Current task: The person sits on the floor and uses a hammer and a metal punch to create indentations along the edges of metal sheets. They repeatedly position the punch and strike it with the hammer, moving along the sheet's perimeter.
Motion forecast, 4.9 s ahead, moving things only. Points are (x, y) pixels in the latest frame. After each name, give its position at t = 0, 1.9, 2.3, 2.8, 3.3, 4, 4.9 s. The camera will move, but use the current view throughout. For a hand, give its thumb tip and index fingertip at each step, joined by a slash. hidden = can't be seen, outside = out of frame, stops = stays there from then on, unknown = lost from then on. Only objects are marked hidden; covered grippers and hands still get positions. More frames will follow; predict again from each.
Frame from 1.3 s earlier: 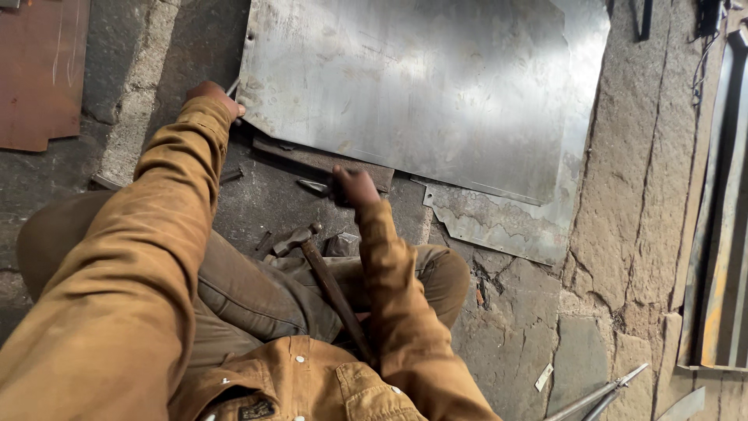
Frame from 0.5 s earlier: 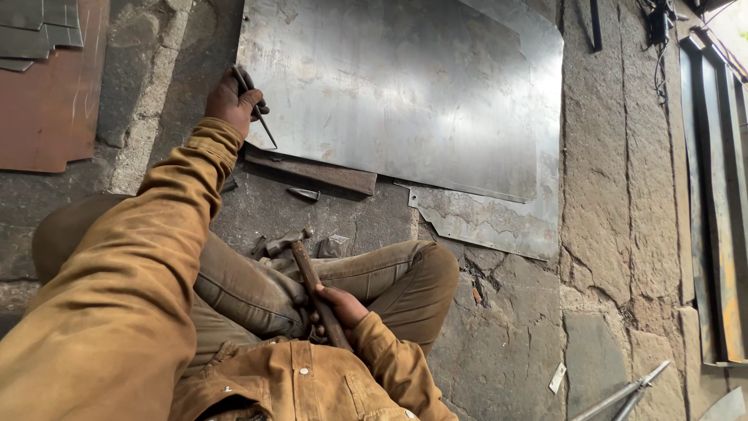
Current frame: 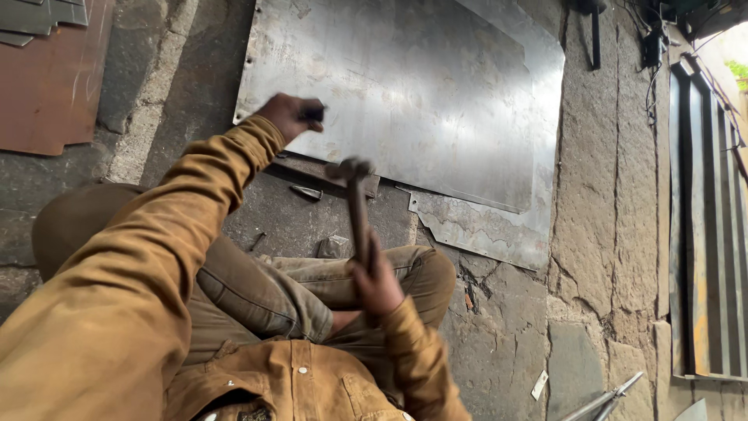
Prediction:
wooden-handled ball-peen hammer: (359, 222) (318, 292) (318, 292) (318, 292) (318, 292) (318, 292) (344, 232)
slim pointed metal punch: (309, 113) (196, 102) (221, 128) (37, 39) (35, 42) (194, 35) (295, 108)
large steel sheet with notched corner: (392, 88) (393, 83) (392, 76) (322, 76) (313, 82) (329, 76) (308, 77)
left hand: (318, 125)/(325, 114) (220, 109)/(202, 120) (235, 99)/(217, 101) (87, 55)/(63, 92) (81, 58)/(60, 81) (177, 25)/(169, 7) (309, 119)/(301, 112)
right hand: (349, 265)/(370, 227) (397, 222)/(386, 225) (431, 202)/(426, 201) (399, 181)/(391, 184) (394, 176)/(386, 182) (377, 191)/(378, 198) (338, 270)/(341, 247)

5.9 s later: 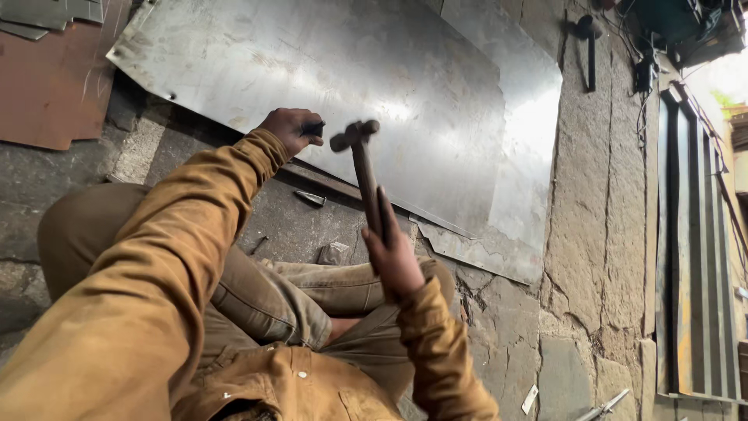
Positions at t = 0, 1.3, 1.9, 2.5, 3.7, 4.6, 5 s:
wooden-handled ball-peen hammer: (368, 191) (325, 302) (325, 302) (325, 302) (325, 302) (397, 191) (377, 174)
slim pointed metal punch: (311, 129) (238, 145) (118, 107) (112, 110) (248, 94) (301, 117) (308, 127)
large steel sheet with notched corner: (321, 91) (322, 84) (272, 73) (279, 81) (260, 78) stops
left hand: (326, 134)/(326, 121) (240, 112)/(228, 133) (129, 98)/(107, 92) (113, 109)/(100, 102) (245, 81)/(235, 79) (315, 131)/(312, 120) (322, 141)/(318, 130)
right hand: (366, 230)/(385, 190) (446, 214)/(436, 216) (394, 195)/(390, 196) (392, 192)/(387, 195) (355, 236)/(351, 234) (393, 260)/(407, 234) (367, 213)/(386, 167)

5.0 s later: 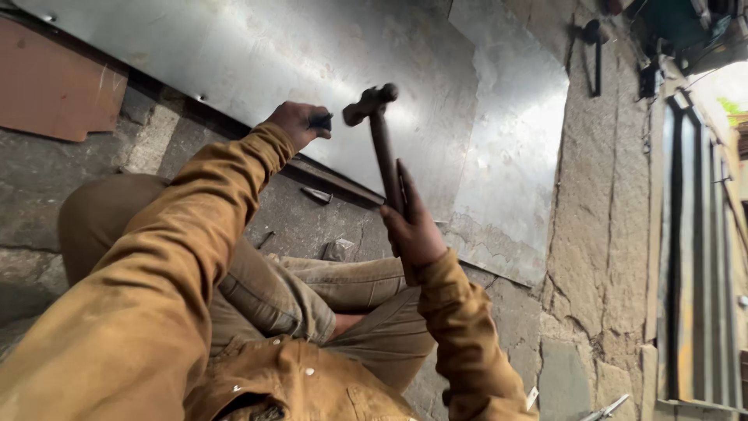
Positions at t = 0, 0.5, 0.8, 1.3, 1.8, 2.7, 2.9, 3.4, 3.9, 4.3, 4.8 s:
wooden-handled ball-peen hammer: (388, 170) (367, 197) (338, 266) (336, 291) (336, 291) (336, 291) (336, 291) (336, 291) (327, 287) (508, 141) (531, 143)
slim pointed metal punch: (318, 122) (308, 131) (300, 128) (239, 144) (176, 64) (144, 77) (145, 75) (267, 106) (276, 107) (329, 121) (324, 122)
large steel sheet with notched corner: (269, 68) (269, 68) (269, 68) (292, 62) (319, 55) (293, 69) (295, 67) (287, 69) stops
left hand: (332, 135)/(328, 125) (323, 129)/(319, 116) (317, 122)/(306, 125) (241, 110)/(231, 125) (174, 31)/(147, 43) (133, 39)/(130, 61) (136, 41)/(141, 72) (269, 85)/(255, 79) (281, 88)/(274, 88) (333, 125)/(341, 125) (335, 132)/(335, 128)
right hand: (377, 209)/(397, 164) (364, 224)/(382, 178) (339, 269)/(331, 253) (443, 212)/(436, 215) (429, 208)/(425, 211) (382, 206)/(378, 210) (380, 206)/(375, 210) (357, 236)/(354, 243) (332, 291)/(321, 284) (449, 224)/(441, 213) (490, 185)/(529, 136)

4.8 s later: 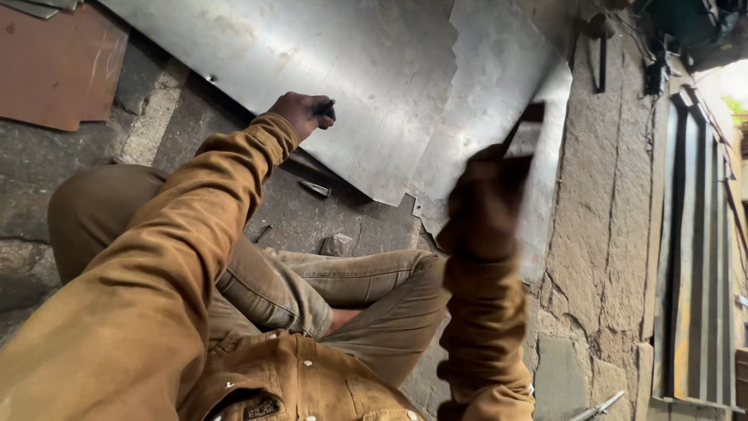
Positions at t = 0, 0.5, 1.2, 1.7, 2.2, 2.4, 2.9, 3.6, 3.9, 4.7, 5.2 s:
wooden-handled ball-peen hammer: (528, 129) (345, 237) (335, 295) (335, 295) (335, 295) (335, 295) (335, 295) (335, 295) (327, 289) (377, 144) (365, 146)
slim pointed metal punch: (320, 110) (294, 111) (245, 157) (188, 78) (248, 61) (264, 66) (276, 78) (284, 86) (299, 102) (315, 105) (312, 111)
large steel sheet with notched corner: (280, 53) (280, 53) (250, 14) (299, 30) (304, 36) (306, 41) (299, 40) (293, 26) stops
left hand: (331, 120)/(331, 116) (311, 100)/(306, 97) (249, 112)/(247, 127) (184, 32)/(186, 51) (243, 23)/(246, 12) (260, 34)/(255, 22) (282, 52)/(277, 52) (293, 66)/(288, 62) (315, 95)/(311, 89) (320, 120)/(325, 110) (325, 121)/(327, 109)
right hand: (485, 171)/(526, 121) (346, 265)/(355, 230) (402, 199)/(399, 201) (370, 176)/(369, 178) (331, 156)/(332, 160) (334, 157)/(336, 160) (335, 159)/(336, 161) (340, 254)/(346, 239) (323, 306)/(318, 289) (373, 197)/(391, 149) (375, 188)/(395, 142)

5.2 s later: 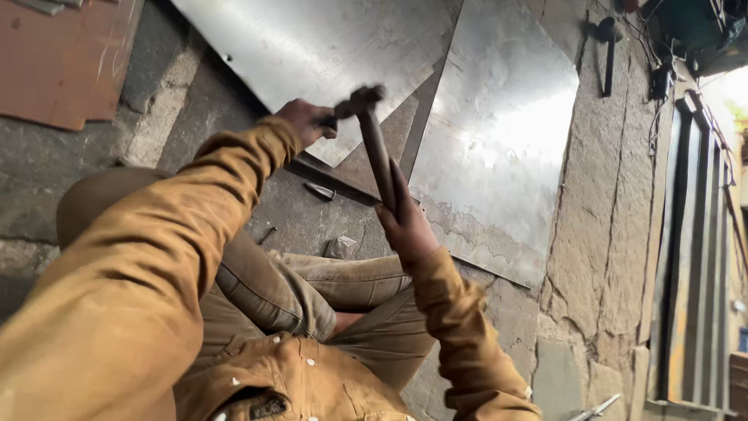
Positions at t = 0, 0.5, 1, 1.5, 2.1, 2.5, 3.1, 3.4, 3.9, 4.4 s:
wooden-handled ball-peen hammer: (379, 161) (333, 296) stops
slim pointed metal punch: (324, 122) (315, 150) (253, 135) (269, 146) (264, 119) (277, 112) (288, 109) (289, 107) (290, 104) (289, 91)
large steel sheet with notched corner: (306, 35) (306, 35) (313, 33) outside (414, 75) (423, 87) (408, 90) (410, 91) (421, 86) (423, 95)
left hand: (336, 132)/(339, 120) (325, 143)/(318, 149) (270, 111)/(263, 125) (289, 113)/(282, 126) (284, 110)/(261, 117) (289, 109)/(277, 127) (300, 125)/(283, 120) (300, 126)/(281, 121) (299, 125)/(282, 120) (292, 77)/(277, 65)
right hand: (385, 201)/(408, 159) (330, 300)/(325, 278) (414, 217)/(410, 201) (427, 100)/(412, 106) (413, 182)/(396, 179) (396, 177)/(389, 173) (387, 183)/(382, 185) (389, 183)/(382, 186) (387, 181)/(381, 183) (337, 298)/(333, 285)

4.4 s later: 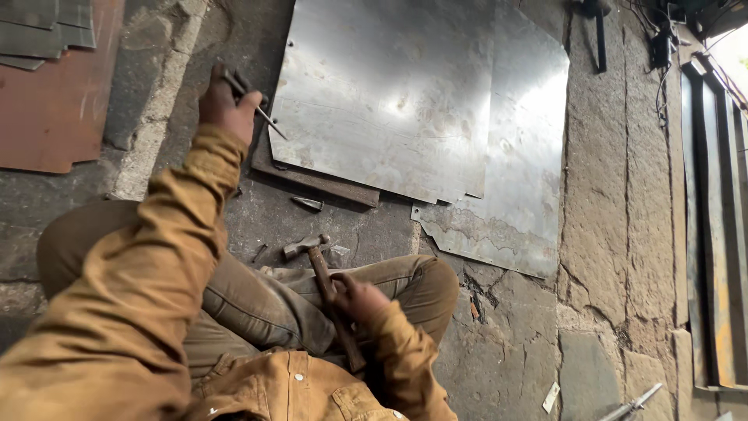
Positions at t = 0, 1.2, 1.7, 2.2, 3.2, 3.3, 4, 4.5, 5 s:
wooden-handled ball-peen hammer: (332, 298) (597, 158) (606, 155) (334, 265) (325, 306) stops
slim pointed metal punch: (254, 105) (308, 130) (307, 132) (272, 128) (259, 123) (248, 110) (174, 95) (173, 90) (250, 112)
large steel sheet with notched corner: (386, 80) (386, 80) (386, 80) (386, 80) (370, 96) (363, 89) (336, 94) stops
left hand: (253, 92)/(238, 83) (317, 140)/(318, 135) (315, 140)/(317, 134) (291, 125)/(289, 136) (273, 141)/(250, 133) (260, 126)/(237, 121) (185, 112)/(174, 113) (181, 102)/(166, 103) (244, 89)/(236, 85)
right hand: (335, 300)/(330, 288) (429, 183)/(430, 164) (454, 151)/(469, 124) (331, 282)/(338, 250) (422, 203)/(417, 205) (422, 202)/(415, 204) (382, 198)/(379, 202) (378, 197)/(373, 201) (334, 267)/(336, 255)

